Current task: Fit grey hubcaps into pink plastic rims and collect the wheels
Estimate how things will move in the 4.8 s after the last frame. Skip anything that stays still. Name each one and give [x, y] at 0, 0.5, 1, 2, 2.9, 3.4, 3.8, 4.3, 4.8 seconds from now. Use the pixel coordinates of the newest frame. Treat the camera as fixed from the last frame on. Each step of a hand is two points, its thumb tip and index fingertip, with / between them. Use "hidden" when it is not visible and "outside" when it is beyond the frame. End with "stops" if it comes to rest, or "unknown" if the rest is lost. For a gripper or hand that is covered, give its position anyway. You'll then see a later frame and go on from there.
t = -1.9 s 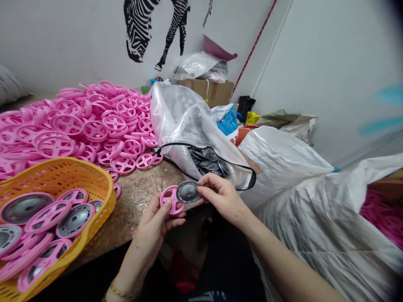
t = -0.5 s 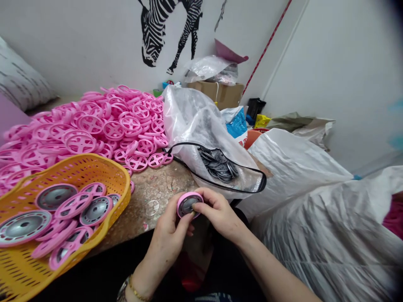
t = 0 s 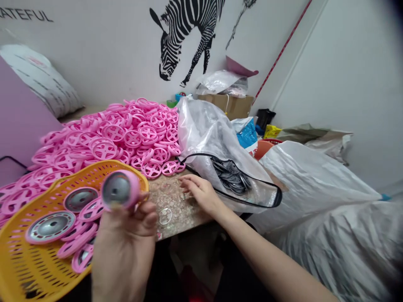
pink plastic rim: [121, 190] [67, 221] stops
pink plastic rim: [169, 168] [169, 168] [181, 203] [191, 203] [205, 212] [205, 216] [207, 218] [214, 220] [212, 220]
grey hubcap: hidden hidden hidden [232, 164] [208, 213] [213, 214] [208, 217] [216, 221] [213, 221]
left hand: [128, 195]/[132, 191] [182, 206]/[178, 200] [181, 200]/[183, 198] [195, 204]/[190, 203] [209, 213]/[204, 208] [206, 212]/[205, 213] [210, 216]/[207, 214] [219, 225]/[217, 213] [217, 227]/[214, 211]
right hand: [184, 181]/[177, 181] [172, 171]/[171, 172] [182, 215]/[187, 214] [239, 165]/[238, 168] [216, 209]/[217, 212] [228, 220]/[218, 220] [226, 222]/[212, 216] [217, 221]/[215, 217] [216, 219]/[216, 220]

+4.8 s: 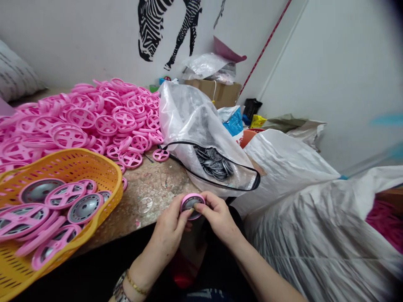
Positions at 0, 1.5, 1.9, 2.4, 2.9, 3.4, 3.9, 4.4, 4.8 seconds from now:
pink plastic rim: [193, 206] [40, 188] [45, 207] stops
pink plastic rim: [161, 154] [161, 154] [158, 158] [168, 199] [177, 200] [179, 199] [187, 202] [189, 207] [193, 214]
grey hubcap: hidden hidden hidden hidden hidden hidden [204, 192] [196, 202] [193, 212]
left hand: [196, 212]/[194, 197] [8, 194]/[54, 177] [159, 193]/[157, 188] [170, 194]/[172, 192] [180, 196]/[177, 197] [183, 198]/[178, 197] [190, 200]/[187, 200] [190, 202]/[189, 207] [195, 209]/[196, 208]
right hand: [195, 205]/[195, 206] [161, 171]/[159, 162] [162, 162]/[160, 163] [173, 202]/[176, 205] [226, 171]/[227, 171] [232, 163]/[234, 169] [214, 187]/[216, 190] [214, 207]/[204, 208] [209, 216]/[199, 216]

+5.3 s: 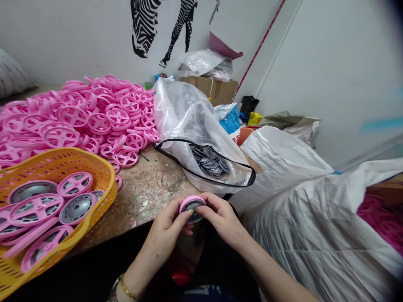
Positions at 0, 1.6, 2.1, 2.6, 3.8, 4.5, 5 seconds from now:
pink plastic rim: [193, 209] hidden [86, 203] stops
grey hubcap: [193, 211] hidden [86, 201] stops
grey hubcap: hidden hidden hidden [213, 172] [214, 172] [223, 172] [213, 180]
right hand: [196, 209]/[192, 204] [216, 169]/[213, 168] [216, 164]/[213, 166] [220, 173]/[216, 174] [220, 175]/[219, 173] [224, 177]/[225, 176] [215, 183]/[214, 184]

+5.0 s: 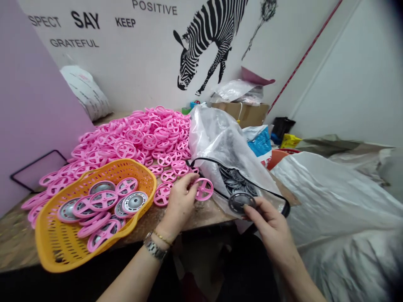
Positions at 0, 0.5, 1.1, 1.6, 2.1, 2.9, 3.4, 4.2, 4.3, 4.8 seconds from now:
pink plastic rim: [203, 189] [214, 210] [217, 218] [225, 222] [227, 225] [221, 223] [185, 213] [122, 196] stops
grey hubcap: [242, 202] [227, 210] [224, 235] [227, 222] [228, 228] [222, 223] hidden hidden hidden hidden
pink plastic rim: hidden [196, 190] [196, 190] [196, 190] [196, 190] [196, 190] [196, 190] [192, 190] [192, 189] [207, 209]
grey hubcap: hidden hidden hidden hidden hidden hidden hidden hidden [244, 188] [227, 206]
left hand: [198, 183]/[201, 177] [215, 205]/[210, 197] [217, 215]/[218, 212] [223, 222]/[223, 215] [224, 227]/[231, 220] [222, 230]/[222, 213] unknown
right hand: [244, 205]/[243, 206] [231, 210]/[231, 214] [232, 234]/[228, 238] [233, 222]/[229, 213] [231, 225]/[227, 224] [225, 228]/[223, 221] [241, 200]/[236, 192] [249, 194]/[244, 191] [254, 194]/[248, 192] [240, 209]/[229, 205]

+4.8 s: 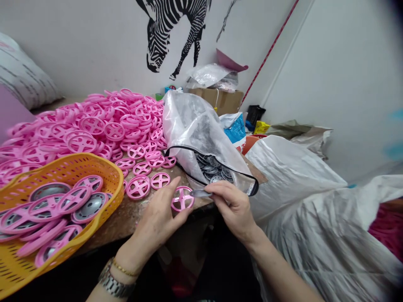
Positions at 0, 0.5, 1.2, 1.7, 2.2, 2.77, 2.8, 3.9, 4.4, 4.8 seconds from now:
pink plastic rim: [183, 199] [189, 210] [199, 211] [199, 208] [194, 210] [72, 193] [70, 199] [68, 208] stops
grey hubcap: [201, 193] [189, 208] [199, 212] [199, 208] [194, 212] hidden hidden hidden hidden hidden
pink plastic rim: [160, 180] [160, 180] [160, 180] [160, 180] [160, 180] [160, 181] [159, 181] [175, 205] [181, 203] [189, 206]
grey hubcap: hidden [218, 183] [218, 183] [218, 183] [218, 183] [218, 183] [218, 183] [217, 182] [219, 178] [191, 205]
left hand: [187, 204]/[180, 178] [194, 216]/[192, 186] [198, 219]/[201, 205] [195, 210]/[198, 203] [191, 209]/[194, 208] [62, 184]/[99, 180] [80, 183]/[109, 181] [177, 201]/[176, 199] [184, 201]/[182, 199] [191, 204]/[192, 198]
right hand: [213, 194]/[203, 191] [203, 210]/[191, 199] [200, 214]/[199, 211] [200, 203]/[199, 205] [192, 204]/[193, 206] [165, 191]/[163, 187] [165, 190]/[164, 188] [220, 188]/[221, 180] [220, 177]/[222, 176] [195, 202]/[198, 198]

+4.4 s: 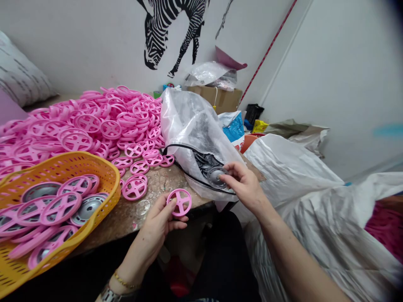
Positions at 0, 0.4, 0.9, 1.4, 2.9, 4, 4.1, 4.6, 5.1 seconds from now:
pink plastic rim: [179, 202] [186, 205] [189, 211] [187, 207] [44, 210] stops
grey hubcap: [218, 177] [189, 204] [189, 215] [187, 208] [43, 207] stops
pink plastic rim: [134, 187] [134, 187] [134, 187] [134, 187] [145, 185] [166, 205] [167, 205] [182, 205] [183, 207]
grey hubcap: hidden hidden hidden hidden hidden hidden [208, 161] [191, 198] [184, 205]
left hand: [182, 200]/[180, 198] [189, 204]/[190, 197] [190, 209]/[195, 208] [190, 212]/[190, 198] [145, 202]/[139, 196] [170, 202]/[169, 199] [172, 202]/[171, 198] [180, 198]/[184, 197] [187, 203]/[187, 201]
right hand: [218, 176]/[221, 175] [193, 201]/[196, 197] [192, 212]/[192, 211] [189, 208]/[189, 205] [151, 195]/[153, 196] [213, 166]/[210, 169] [215, 167]/[211, 168] [210, 207]/[197, 207] [196, 216]/[187, 215]

